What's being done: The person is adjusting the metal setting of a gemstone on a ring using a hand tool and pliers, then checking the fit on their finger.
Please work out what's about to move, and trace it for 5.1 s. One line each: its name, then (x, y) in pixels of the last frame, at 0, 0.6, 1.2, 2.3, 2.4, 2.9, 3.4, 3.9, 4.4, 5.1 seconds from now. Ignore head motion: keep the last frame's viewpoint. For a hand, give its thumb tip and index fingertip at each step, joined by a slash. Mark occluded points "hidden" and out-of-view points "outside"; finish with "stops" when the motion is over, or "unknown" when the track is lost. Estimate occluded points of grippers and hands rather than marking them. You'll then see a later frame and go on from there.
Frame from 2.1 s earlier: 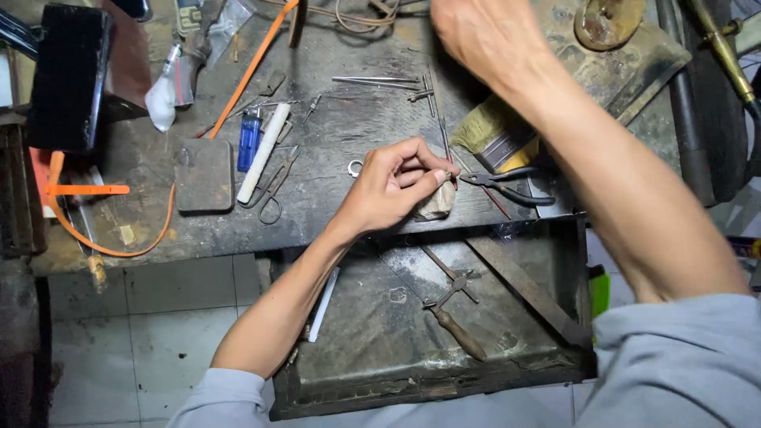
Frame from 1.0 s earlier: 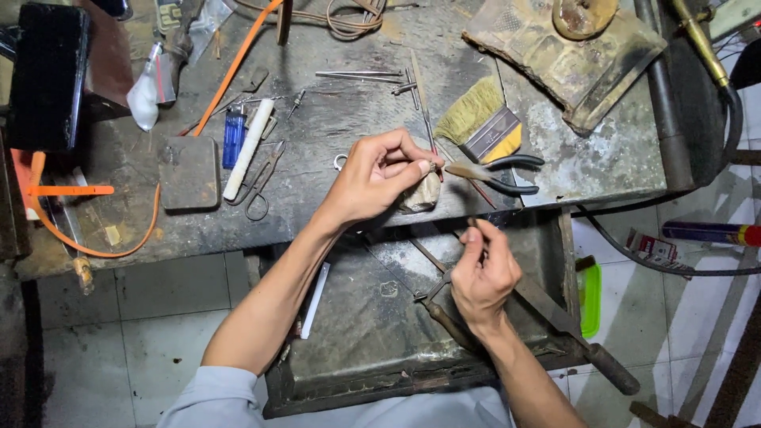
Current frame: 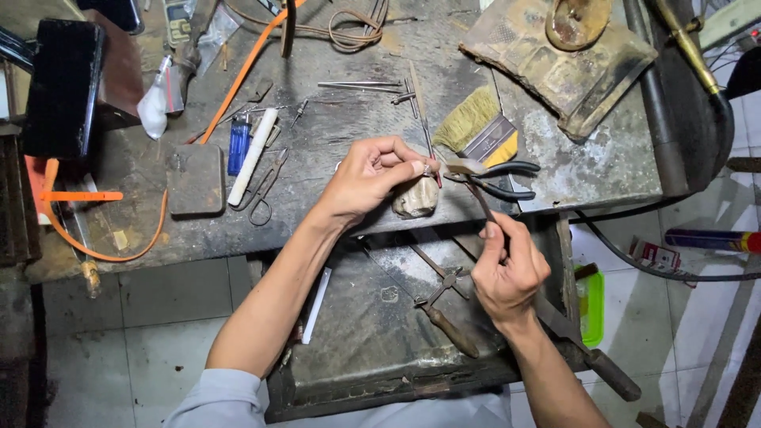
small hammer: (480, 199) (481, 199) (476, 204) (464, 200) (472, 200) (466, 203) (494, 172) (459, 151) (459, 163) (464, 178)
left hand: (422, 163)/(426, 158) (425, 165)/(428, 159) (426, 166)/(429, 159) (428, 166)/(431, 160) (427, 166)/(429, 160) (426, 165)/(428, 159) (423, 160)/(424, 143) (423, 154)/(426, 134) (423, 158)/(424, 138) (429, 173)/(431, 164)
right hand: (491, 221)/(482, 216) (481, 220)/(475, 215) (481, 225)/(474, 221) (479, 222)/(470, 220) (484, 223)/(476, 220) (479, 222)/(472, 219) (492, 207)/(492, 200) (422, 175)/(450, 179) (431, 169)/(450, 184) (466, 201)/(465, 196)

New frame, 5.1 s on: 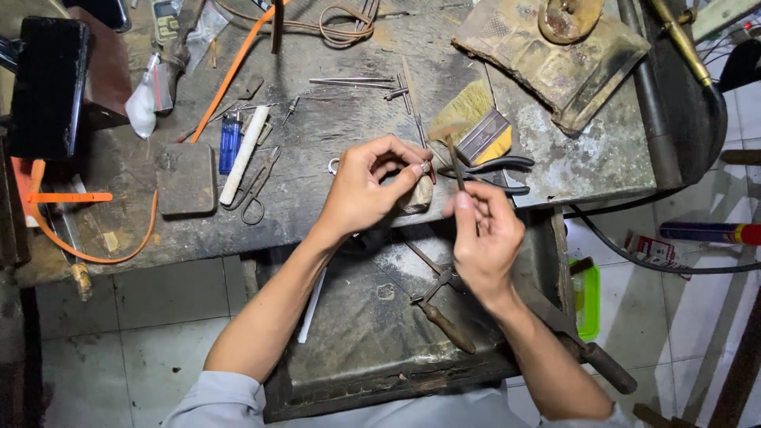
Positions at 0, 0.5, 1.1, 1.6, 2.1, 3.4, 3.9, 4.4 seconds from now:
small hammer: (458, 175) (453, 209) (459, 199) (462, 202) (453, 199) (481, 201) (492, 123) (497, 126)
silver ring with gemstone: (424, 168) (424, 171) (423, 167) (422, 170) (420, 168) (421, 168) (423, 166) (421, 194)
left hand: (422, 169)/(424, 161) (418, 173)/(422, 165) (417, 171)/(423, 162) (418, 170)/(424, 161) (419, 170)/(424, 160) (417, 172)/(423, 159) (418, 168)/(423, 152) (420, 195)/(425, 179)
right hand: (460, 197)/(459, 192) (456, 236)/(452, 228) (471, 224)/(465, 220) (469, 221)/(465, 217) (473, 221)/(467, 216) (489, 221)/(487, 213) (500, 140)/(500, 133) (427, 196)/(428, 189)

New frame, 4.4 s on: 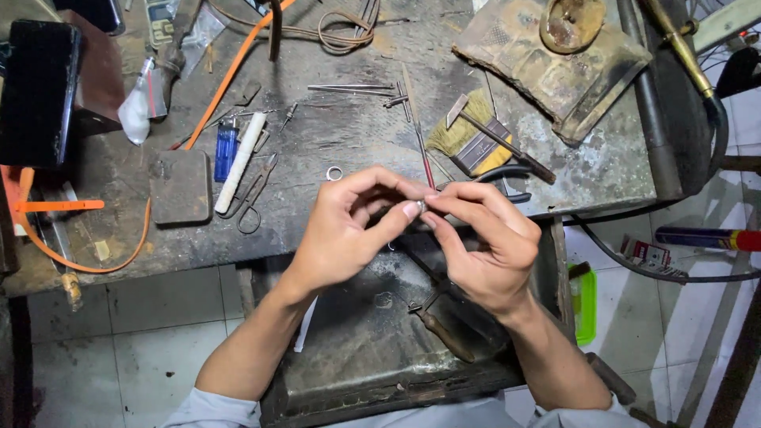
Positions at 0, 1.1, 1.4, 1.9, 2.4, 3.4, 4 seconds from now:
silver ring with gemstone: (421, 207) (438, 238) (439, 240) (441, 247) (445, 262) (429, 231) (412, 217)
left hand: (420, 207)/(425, 191) (444, 251)/(442, 229) (443, 253)/(442, 231) (442, 257)/(440, 228) (444, 267)/(436, 253) (424, 240)/(413, 208) (422, 234)/(401, 190)
right hand: (427, 208)/(429, 202) (446, 234)/(454, 231) (447, 240)/(453, 237) (444, 247)/(453, 250) (454, 263)/(456, 261) (442, 224)/(446, 215) (419, 223)/(421, 203)

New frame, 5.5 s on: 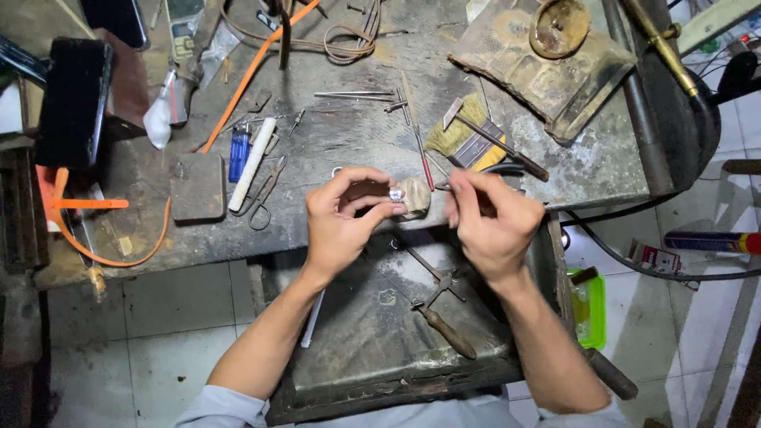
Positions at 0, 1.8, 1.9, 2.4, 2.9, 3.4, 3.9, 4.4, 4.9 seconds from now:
silver ring with gemstone: (396, 194) (381, 180) (386, 179) (410, 177) stops
setting tool with dark gray handle: hidden hidden (445, 62) (472, 213) (456, 200) (448, 199) (442, 198) stops
left hand: (406, 206)/(388, 178) (388, 194)/(379, 157) (392, 193)/(386, 157) (410, 188)/(412, 166) (411, 178)/(416, 165) (409, 180)/(414, 171) (409, 182)/(412, 177) stops

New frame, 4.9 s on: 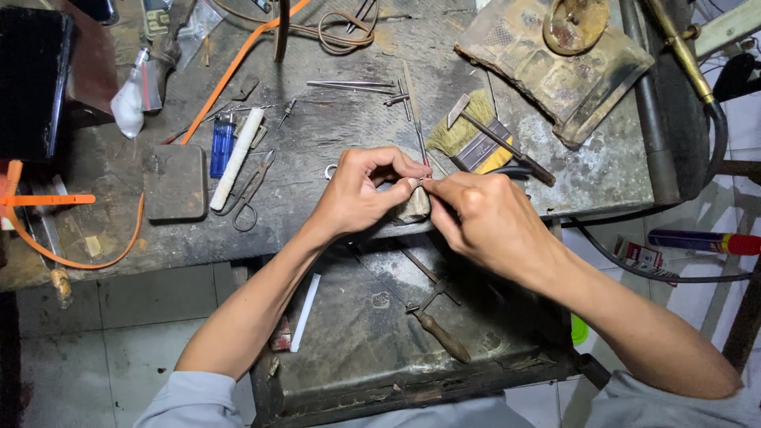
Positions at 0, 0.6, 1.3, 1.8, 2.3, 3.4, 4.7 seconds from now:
setting tool with dark gray handle: (447, 206) (427, 139) (407, 73) (411, 76) stops
right hand: (433, 199)/(428, 195) (433, 199)/(448, 204) (424, 71)/(409, 65) unknown

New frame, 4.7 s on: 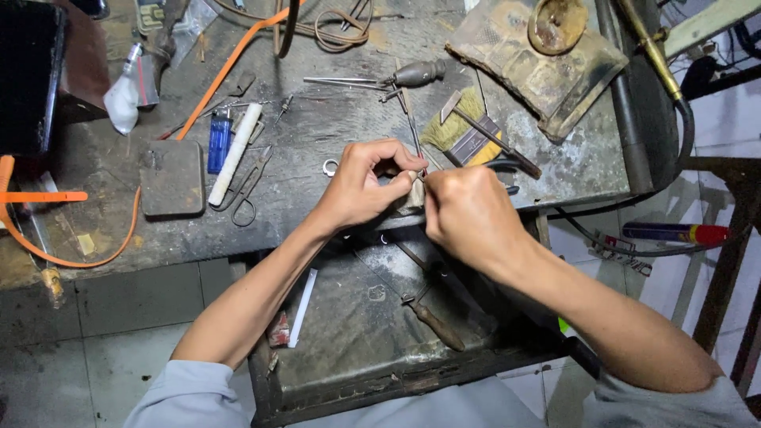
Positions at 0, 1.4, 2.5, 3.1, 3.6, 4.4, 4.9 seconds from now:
right hand: (430, 189)/(437, 202) (427, 192)/(442, 205) (440, 183)/(425, 175) (434, 180)/(420, 171) (436, 180)/(423, 172) (434, 181)/(433, 185) (435, 181)/(436, 186)

